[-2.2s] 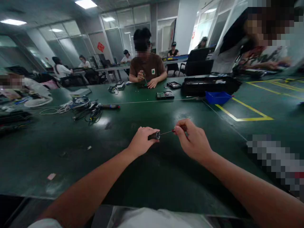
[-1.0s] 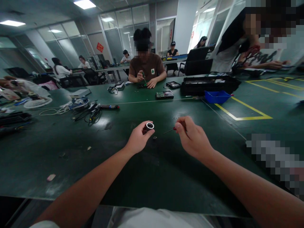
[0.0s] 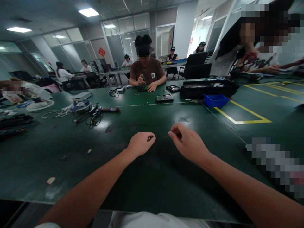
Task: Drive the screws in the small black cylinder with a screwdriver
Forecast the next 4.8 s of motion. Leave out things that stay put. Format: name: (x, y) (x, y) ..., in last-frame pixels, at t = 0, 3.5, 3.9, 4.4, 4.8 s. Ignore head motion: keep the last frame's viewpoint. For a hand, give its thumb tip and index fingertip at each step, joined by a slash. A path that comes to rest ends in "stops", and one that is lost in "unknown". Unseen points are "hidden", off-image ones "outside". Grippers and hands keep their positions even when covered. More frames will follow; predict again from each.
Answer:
small black cylinder with silver rim: (150, 138) hidden hidden (111, 120) (158, 137)
right hand: (170, 133)/(171, 133) (169, 134)/(170, 134) (169, 134)/(170, 133) (171, 130)/(171, 132) (184, 126)/(181, 125)

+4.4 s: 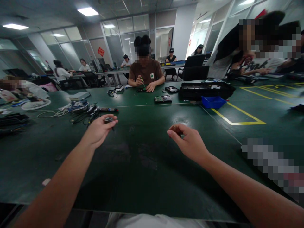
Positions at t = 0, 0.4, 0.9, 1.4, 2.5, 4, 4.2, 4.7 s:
small black cylinder with silver rim: (109, 120) (156, 137) (156, 137) (153, 138) (155, 139) (153, 138) stops
small red-handled screwdriver: hidden (177, 132) (172, 132) (168, 135) (171, 135) (169, 133) stops
left hand: (116, 123)/(114, 116) (162, 144)/(162, 131) (160, 144)/(161, 132) (158, 143)/(159, 133) (160, 144)/(162, 134) (158, 142)/(159, 133) stops
right hand: (169, 131)/(169, 133) (182, 127)/(179, 126) (176, 129)/(173, 128) (171, 136)/(168, 132) (175, 131)/(172, 132) (173, 131)/(171, 130) stops

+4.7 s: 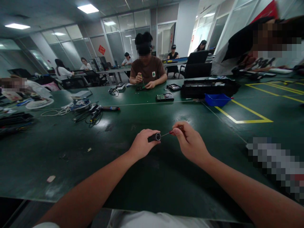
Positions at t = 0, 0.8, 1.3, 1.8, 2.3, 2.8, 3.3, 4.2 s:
small black cylinder with silver rim: (154, 137) (153, 135) (154, 136) (154, 137) (154, 137) (154, 139) (154, 137) (172, 149)
small red-handled screwdriver: (171, 132) (170, 131) (171, 132) (169, 134) (174, 132) (171, 134) (171, 134) (180, 127)
small round black insert: (158, 136) (157, 135) (157, 136) (158, 136) (158, 137) (159, 139) (168, 152) (168, 152)
left hand: (159, 142)/(161, 132) (159, 141)/(160, 131) (159, 142)/(160, 132) (159, 142)/(160, 133) (159, 142)/(160, 133) (159, 144)/(161, 134) (159, 142)/(160, 134) (177, 152)/(178, 150)
right hand: (174, 129)/(172, 129) (174, 129)/(172, 129) (173, 127)/(171, 130) (171, 130)/(169, 131) (177, 128)/(174, 129) (173, 131)/(171, 132) (175, 131)/(172, 132) (184, 125)/(181, 124)

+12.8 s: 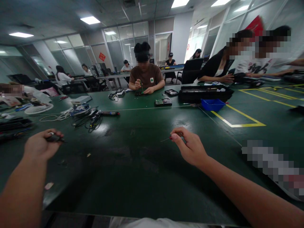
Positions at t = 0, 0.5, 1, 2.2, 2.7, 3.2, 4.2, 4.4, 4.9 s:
small black cylinder with silver rim: hidden (144, 129) (156, 143) (155, 144) (155, 142) (153, 140) (154, 143) (154, 142) (147, 136)
small red-handled screwdriver: (171, 138) (178, 133) (171, 138) (171, 139) (170, 138) (175, 132) (171, 138) stops
right hand: (173, 135)/(171, 136) (181, 129)/(178, 130) (174, 135)/(171, 135) (173, 136)/(168, 129) (174, 135)/(171, 131) (181, 125)/(178, 129) (173, 136)/(172, 136) (173, 134)/(172, 134) (173, 133)/(172, 134)

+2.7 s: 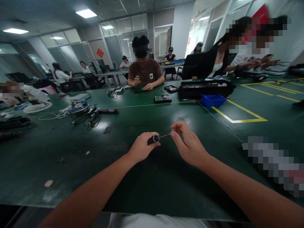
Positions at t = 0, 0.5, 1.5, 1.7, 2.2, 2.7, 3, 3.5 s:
small black cylinder with silver rim: (153, 139) (152, 137) (153, 140) (153, 139) (146, 133) (157, 139) (150, 133) (101, 127)
small red-handled screwdriver: (169, 135) (174, 129) (170, 135) (171, 134) stops
left hand: (160, 144)/(160, 136) (158, 141)/(158, 133) (160, 145)/(160, 137) (160, 143)/(158, 137) (156, 135)/(153, 133) (162, 144)/(161, 141) (157, 134)/(155, 133) (105, 121)/(105, 123)
right hand: (172, 132)/(170, 128) (180, 121)/(177, 125) (171, 133)/(171, 133) stops

